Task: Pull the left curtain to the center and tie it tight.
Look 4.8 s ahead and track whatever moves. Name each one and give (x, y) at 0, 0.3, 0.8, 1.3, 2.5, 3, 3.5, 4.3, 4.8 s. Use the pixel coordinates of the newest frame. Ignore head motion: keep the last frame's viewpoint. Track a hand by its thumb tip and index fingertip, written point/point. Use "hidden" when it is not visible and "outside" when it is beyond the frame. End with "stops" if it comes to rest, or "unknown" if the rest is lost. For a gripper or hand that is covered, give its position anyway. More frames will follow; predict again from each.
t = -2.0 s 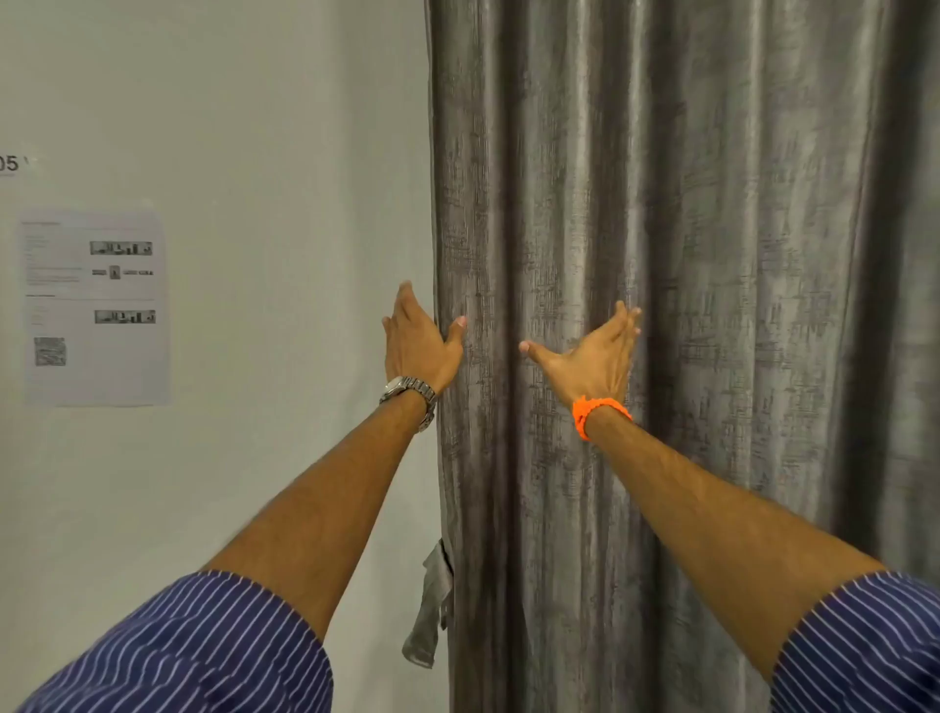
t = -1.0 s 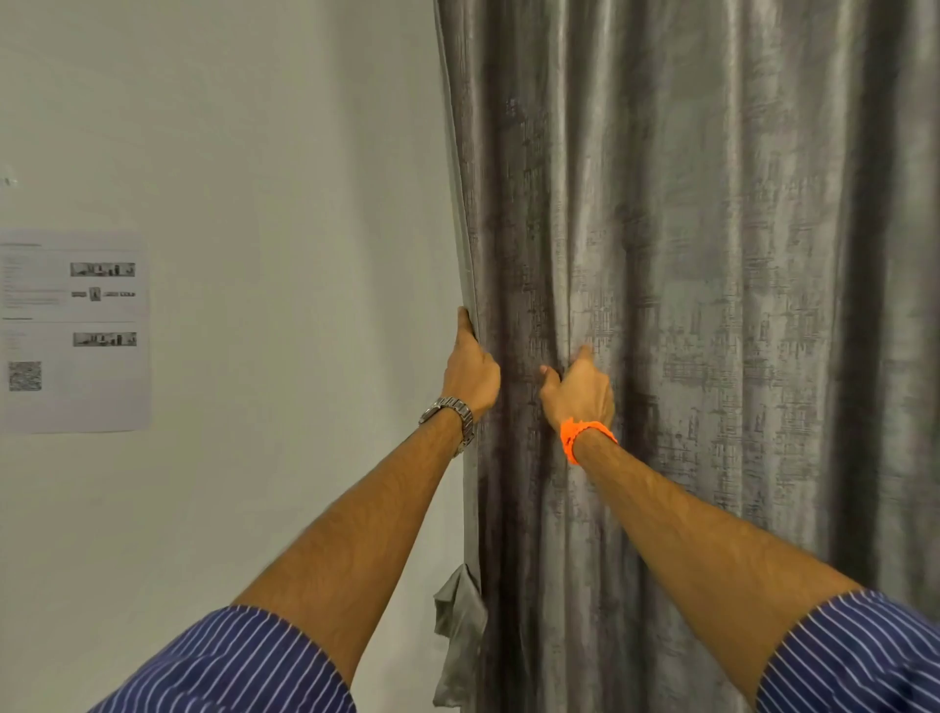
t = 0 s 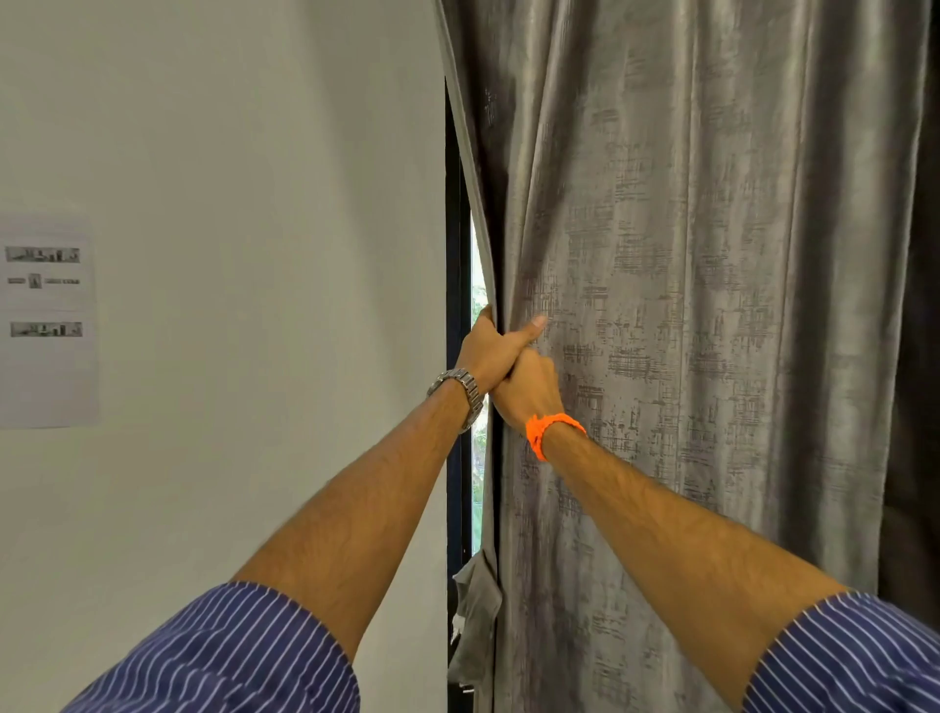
grey patterned curtain: (690, 360) (691, 363) (693, 372) (704, 372) (761, 341) (740, 350) (686, 343) (543, 323) (461, 332)
left hand: (545, 319)/(490, 310) (523, 323)/(510, 324) (505, 338)/(504, 341) (529, 337)/(525, 340) (642, 319)/(633, 314) (596, 333)/(589, 329) (523, 340)/(528, 337) (359, 296)/(369, 297) (270, 297)/(280, 298)
right hand: (501, 376)/(493, 376) (501, 383)/(496, 378) (513, 390)/(506, 360) (538, 378)/(546, 334) (665, 335)/(669, 274) (624, 357)/(639, 347) (554, 337)/(534, 344) (373, 315)/(369, 314) (284, 320)/(287, 312)

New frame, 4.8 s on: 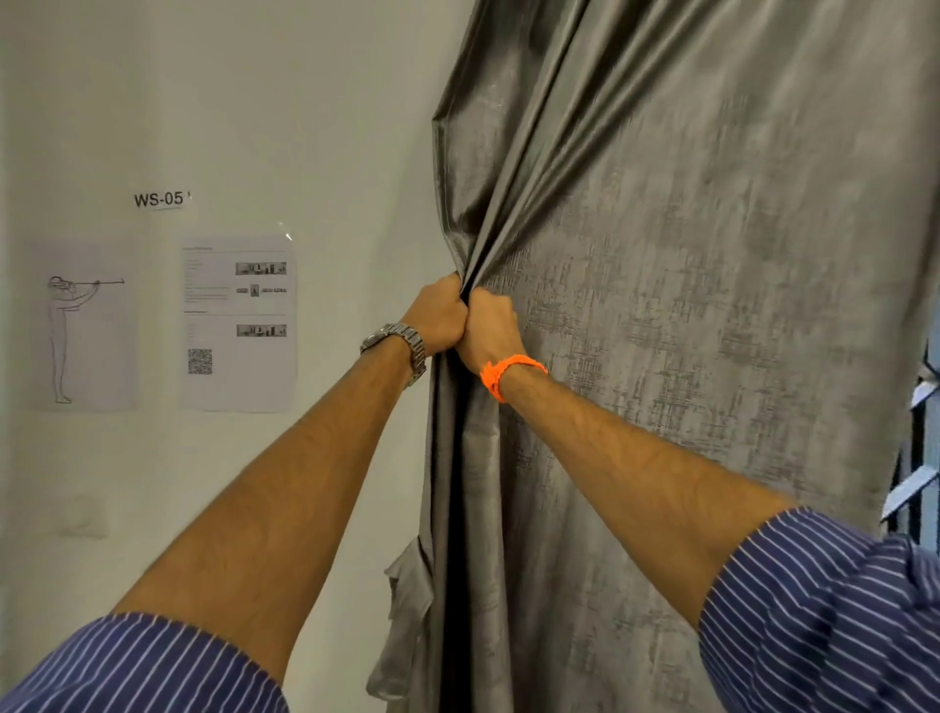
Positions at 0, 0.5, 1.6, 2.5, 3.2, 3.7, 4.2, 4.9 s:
grey patterned curtain: (668, 331) (747, 353) (864, 382) (809, 364) (809, 384) (779, 373) (809, 362) (849, 359)
left hand: (456, 299)/(460, 300) (531, 330)/(541, 318) (693, 347)/(676, 366) (689, 349)/(657, 301) (684, 356)/(655, 304) (682, 355)/(655, 337) (742, 325)/(739, 369) (739, 351)/(727, 360)
right hand: (474, 320)/(472, 313) (542, 339)/(542, 333) (668, 401)/(674, 376) (767, 392)/(862, 364) (734, 402)/(749, 363) (691, 386)/(692, 351) (706, 398)/(694, 363) (762, 412)/(751, 367)

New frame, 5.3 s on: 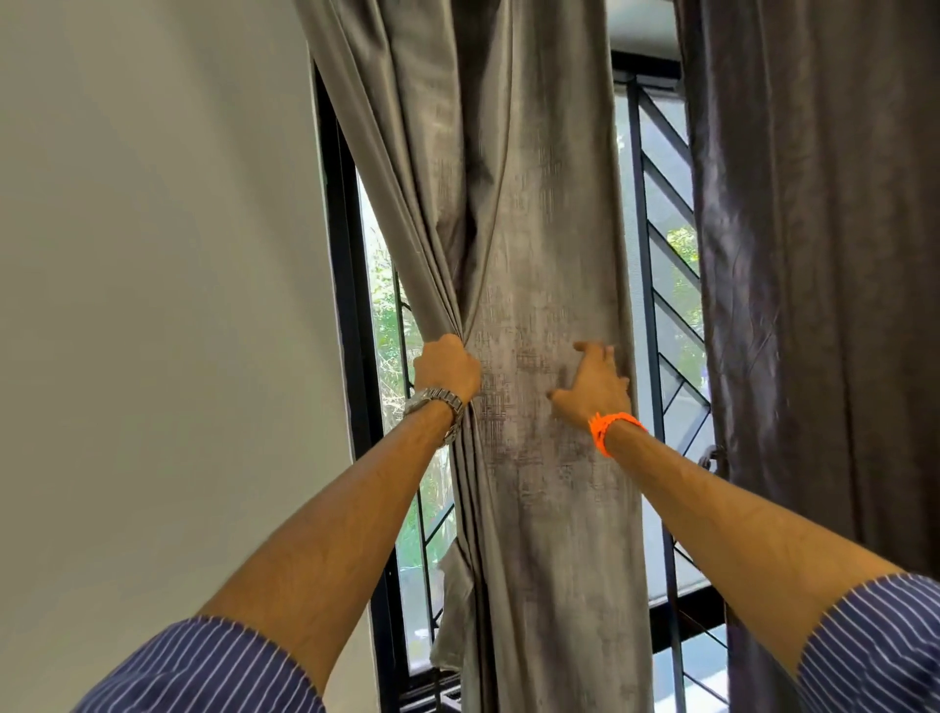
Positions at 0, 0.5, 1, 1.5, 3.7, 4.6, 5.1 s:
grey patterned curtain: (532, 353) (534, 351) (471, 343) (437, 351) (233, 330) (92, 368) (187, 467)
left hand: (461, 352)/(457, 360) (484, 348)/(475, 354) (463, 353)/(456, 369) (494, 349)/(441, 390) (231, 342)/(224, 304) (101, 353)/(88, 330) (202, 465)/(192, 429)
right hand: (549, 393)/(577, 349) (581, 406)/(637, 383) (483, 416)/(485, 415) (448, 430)/(442, 426) (199, 286)/(235, 265) (43, 318)/(87, 287) (152, 423)/(169, 420)

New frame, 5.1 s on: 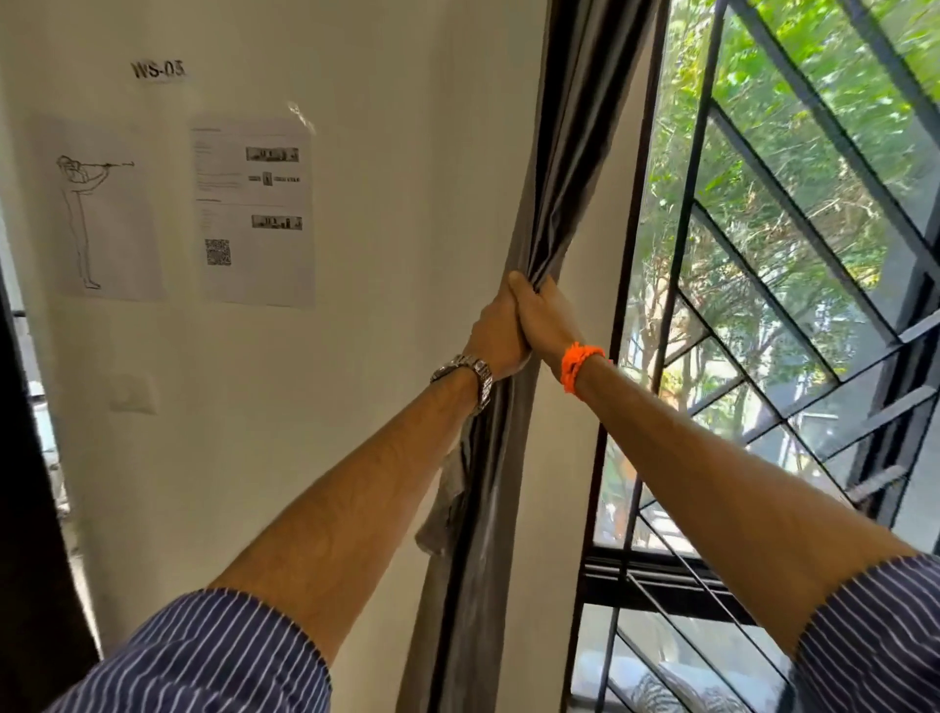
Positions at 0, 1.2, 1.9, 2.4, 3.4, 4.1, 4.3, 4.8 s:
grey patterned curtain: (521, 316) (691, 375) (639, 373) (608, 369) (655, 383) (665, 382) (668, 384) (679, 374)
grey fabric tieback: (445, 500) (675, 514) (623, 489) (574, 490) (646, 499) (684, 528) (702, 530) (747, 501)
left hand: (534, 317)/(524, 287) (680, 501)/(678, 465) (567, 490)/(571, 474) (529, 469)/(533, 464) (643, 490)/(640, 487) (665, 539)/(687, 492) (680, 510)/(687, 498) (741, 505)/(729, 494)
right hand: (513, 274)/(510, 276) (680, 477)/(684, 464) (633, 482)/(640, 478) (611, 509)/(597, 485) (648, 485)/(683, 462) (672, 499)/(680, 489) (727, 515)/(687, 490) (733, 515)/(738, 500)

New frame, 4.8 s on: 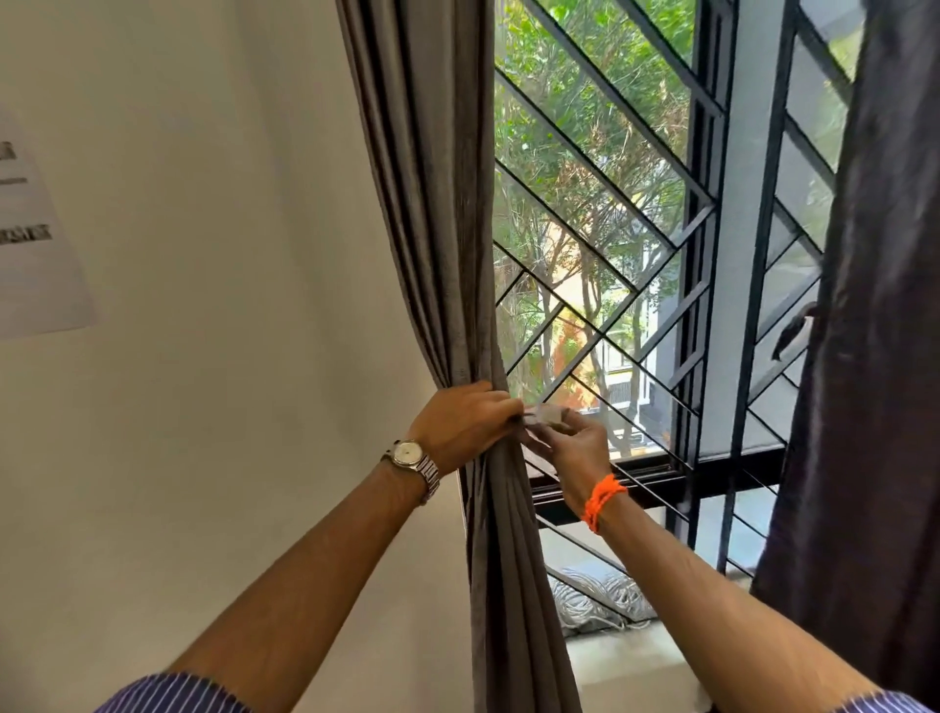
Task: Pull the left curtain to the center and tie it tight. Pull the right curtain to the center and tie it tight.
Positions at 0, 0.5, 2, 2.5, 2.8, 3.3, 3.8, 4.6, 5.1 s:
grey patterned curtain: (455, 316) (461, 306) (411, 320) (403, 330) (411, 330) (410, 326) (423, 327) (415, 315) (420, 297)
grey fabric tieback: (536, 416) (514, 395) (425, 405) (429, 417) (442, 415) (435, 408) (441, 404) (450, 409) (453, 405)
left hand: (522, 421)/(517, 414) (523, 422)/(515, 394) (430, 409)/(424, 414) (431, 427)/(419, 426) (443, 422)/(438, 415) (435, 400)/(426, 397) (439, 392)/(438, 388) (425, 398)/(407, 382) (492, 402)/(507, 383)
right hand: (526, 431)/(528, 417) (507, 388)/(506, 372) (436, 393)/(428, 386) (442, 412)/(439, 406) (451, 442)/(457, 437) (438, 422)/(452, 393) (468, 421)/(452, 412) (479, 431)/(485, 424) (510, 402)/(507, 385)

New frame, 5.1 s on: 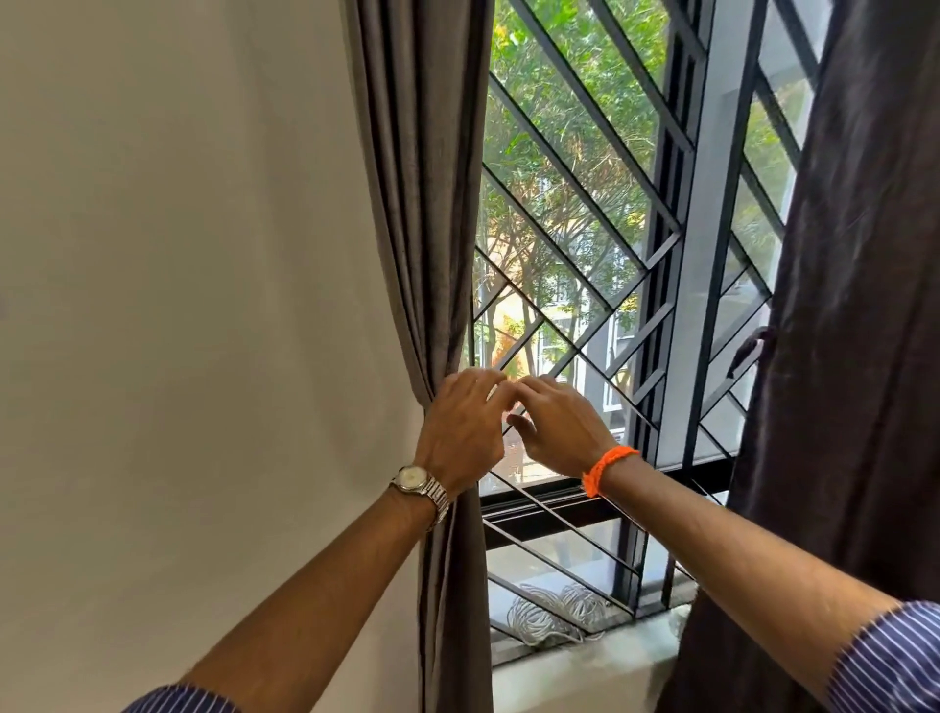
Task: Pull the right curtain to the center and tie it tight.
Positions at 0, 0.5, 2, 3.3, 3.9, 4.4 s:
dark brown curtain: (852, 360) (852, 360) (852, 360) outside outside outside
left hand: (497, 418)/(514, 398) (600, 359)/(588, 285) (854, 288)/(849, 230) (936, 245)/(828, 232) (905, 238)/(876, 228) (903, 250)/(894, 230)
right hand: (513, 418)/(508, 400) (616, 348)/(629, 304) (858, 291)/(857, 256) (915, 256)/(932, 239) (902, 250)/(888, 244) outside

